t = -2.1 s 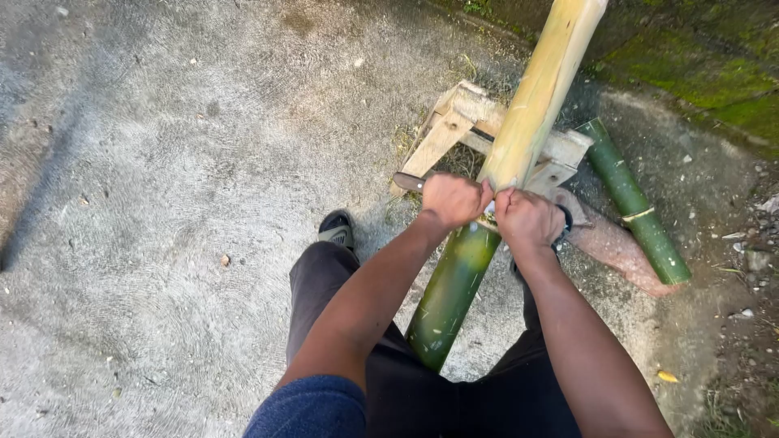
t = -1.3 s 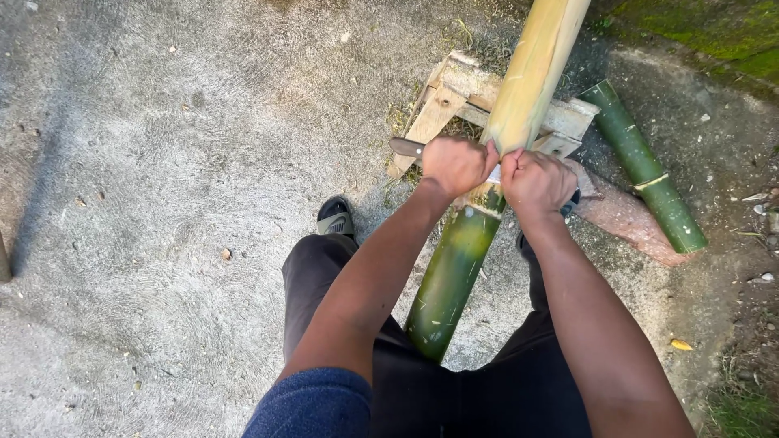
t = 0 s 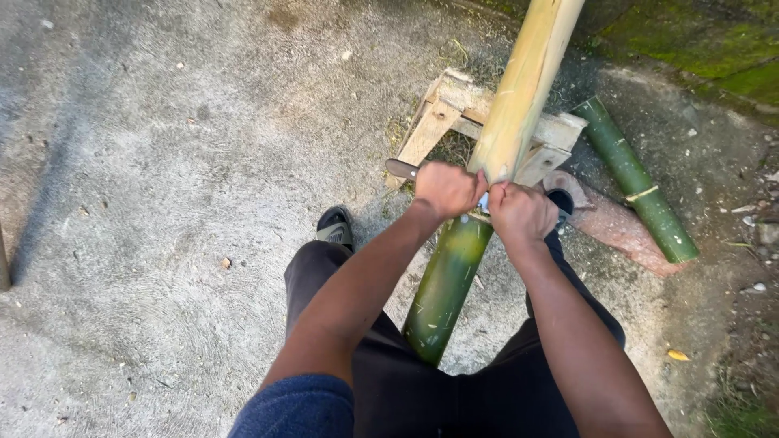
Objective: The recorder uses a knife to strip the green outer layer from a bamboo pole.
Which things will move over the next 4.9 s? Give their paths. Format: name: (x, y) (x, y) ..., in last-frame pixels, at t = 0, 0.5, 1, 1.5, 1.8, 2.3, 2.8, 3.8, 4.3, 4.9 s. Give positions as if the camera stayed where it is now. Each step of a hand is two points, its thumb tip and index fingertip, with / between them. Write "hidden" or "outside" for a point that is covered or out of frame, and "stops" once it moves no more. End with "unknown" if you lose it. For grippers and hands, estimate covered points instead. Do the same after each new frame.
wooden-handled knife: (472, 195) (479, 172) (475, 193) (475, 192) (477, 197) (481, 189) (486, 177) (490, 181) (476, 203) (484, 180)
left hand: (484, 176)/(454, 204) (493, 148)/(468, 175) (488, 169)/(460, 196) (491, 166)/(466, 190) (491, 174)/(464, 197) (497, 164)/(471, 187) (503, 151)/(477, 175) (506, 156)/(479, 176) (486, 177)/(462, 201) (499, 155)/(475, 175)
right hand: (506, 180)/(505, 206) (517, 155)/(516, 174) (511, 178)/(509, 199) (510, 177)/(508, 202) (511, 182)/(510, 203) (517, 173)/(516, 194) (523, 161)/(520, 187) (528, 165)/(523, 189) (506, 187)/(502, 210) (519, 164)/(516, 188)

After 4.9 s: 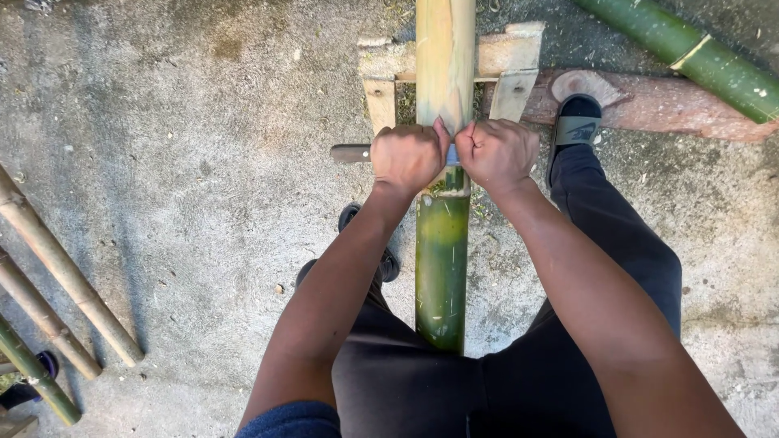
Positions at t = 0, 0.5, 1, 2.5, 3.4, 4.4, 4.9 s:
wooden-handled knife: (438, 155) (437, 156) (441, 171) (440, 158) (442, 154) (443, 155) (442, 128)
left hand: (442, 122)/(429, 152) (441, 121)/(427, 157) (445, 140)/(430, 164) (440, 125)/(426, 154) (441, 127)/(422, 161) (444, 126)/(423, 160) (443, 96)/(423, 130)
right hand: (470, 122)/(478, 149) (467, 124)/(475, 152) (472, 145)/(479, 169) (469, 128)/(474, 156) (477, 127)/(481, 149) (477, 129)/(480, 154) (476, 98)/(481, 125)

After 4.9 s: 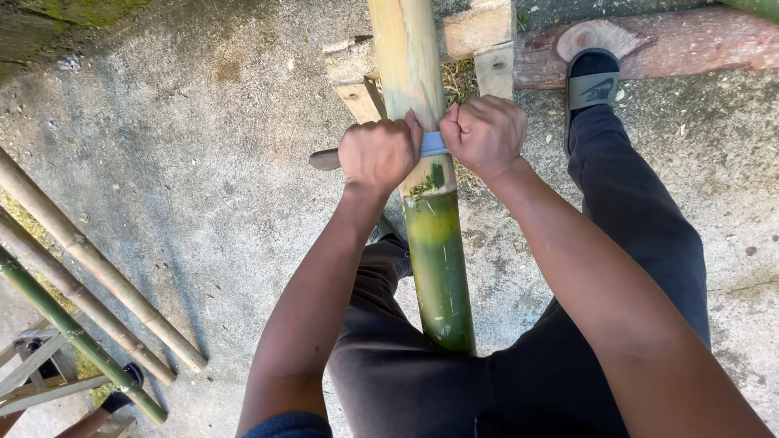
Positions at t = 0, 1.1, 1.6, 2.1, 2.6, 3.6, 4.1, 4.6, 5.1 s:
wooden-handled knife: (421, 145) (422, 149) (423, 151) (422, 152) (421, 149) (422, 161) (421, 151) (422, 166) (420, 173)
left hand: (414, 112)/(402, 149) (414, 118)/(401, 154) (415, 118)/(402, 154) (415, 122)/(400, 159) (414, 116)/(401, 155) (416, 132)/(400, 171) (418, 118)/(400, 154) (420, 134)/(401, 168) (418, 143)/(401, 179)
right hand: (453, 105)/(465, 132) (453, 111)/(462, 139) (453, 117)/(465, 140) (452, 118)/(462, 140) (452, 112)/(461, 140) (453, 126)/(462, 157) (453, 119)/(460, 142) (454, 135)/(459, 155) (451, 144)/(454, 163)

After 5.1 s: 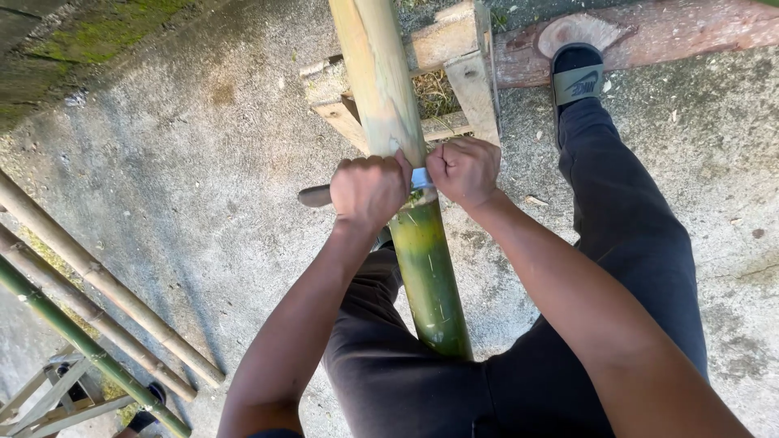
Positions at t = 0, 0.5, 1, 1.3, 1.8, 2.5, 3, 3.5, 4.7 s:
wooden-handled knife: (408, 180) (410, 170) (407, 169) (408, 155) (403, 158) (400, 158) (401, 143) stops
left hand: (402, 150)/(388, 189) (404, 138)/(391, 176) (402, 140)/(388, 178) (402, 125)/(384, 166) (396, 127)/(382, 168) (393, 128)/(375, 171) (399, 109)/(380, 155) (401, 114)/(379, 159) (397, 117)/(377, 161)
right hand: (436, 146)/(442, 165) (440, 132)/(446, 154) (436, 135)/(444, 156) (437, 116)/(441, 137) (432, 120)/(440, 145) (429, 123)/(438, 147) (433, 108)/(437, 135) stops

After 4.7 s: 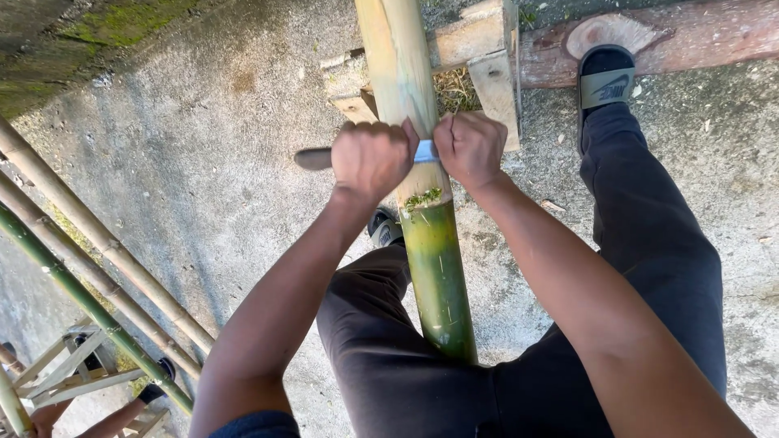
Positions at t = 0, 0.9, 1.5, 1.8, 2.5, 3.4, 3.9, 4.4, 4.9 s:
wooden-handled knife: (411, 151) (417, 188) (418, 159) (418, 166) (423, 171) (430, 190) (418, 162) (415, 164) (423, 158)
left hand: (408, 123)/(386, 164) (419, 164)/(394, 195) (417, 138)/(392, 172) (419, 144)/(396, 171) (426, 152)/(399, 184) (418, 156)/(402, 190) (410, 138)/(398, 178) (401, 136)/(394, 177) (415, 146)/(402, 176)
right hand: (444, 113)/(448, 142) (447, 146)/(451, 171) (450, 125)/(455, 148) (455, 132)/(459, 160) (456, 137)/(464, 163) (461, 146)/(476, 172) (445, 129)/(467, 154) (437, 125)/(460, 147) (448, 122)/(467, 139)

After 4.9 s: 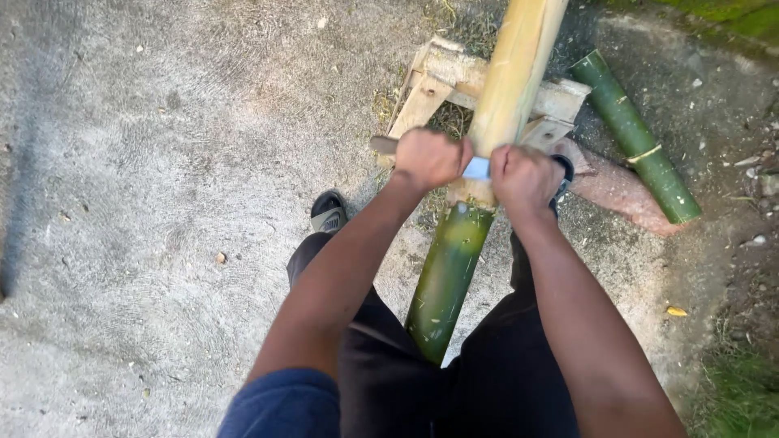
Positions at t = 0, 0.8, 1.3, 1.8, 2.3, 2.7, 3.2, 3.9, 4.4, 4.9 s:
wooden-handled knife: (465, 165) (473, 177) (474, 171) (476, 181) (475, 197) (472, 189) (487, 176) (473, 178) (479, 191) (483, 175)
left hand: (468, 152)/(437, 170) (473, 148)/(445, 179) (468, 167)/(455, 171) (478, 160)/(452, 183) (478, 164)/(454, 183) (474, 172)/(452, 182) (492, 159)/(467, 177) (484, 157)/(455, 173) (493, 168)/(462, 184) (498, 154)/(466, 174)
right hand: (505, 150)/(506, 170) (513, 151)/(520, 173) (508, 156)/(516, 174) (512, 162)/(517, 188) (513, 166)/(515, 187) (508, 168)/(513, 189) (526, 160)/(519, 181) (514, 161)/(507, 179) (523, 171)/(513, 185) (521, 165)/(509, 189)

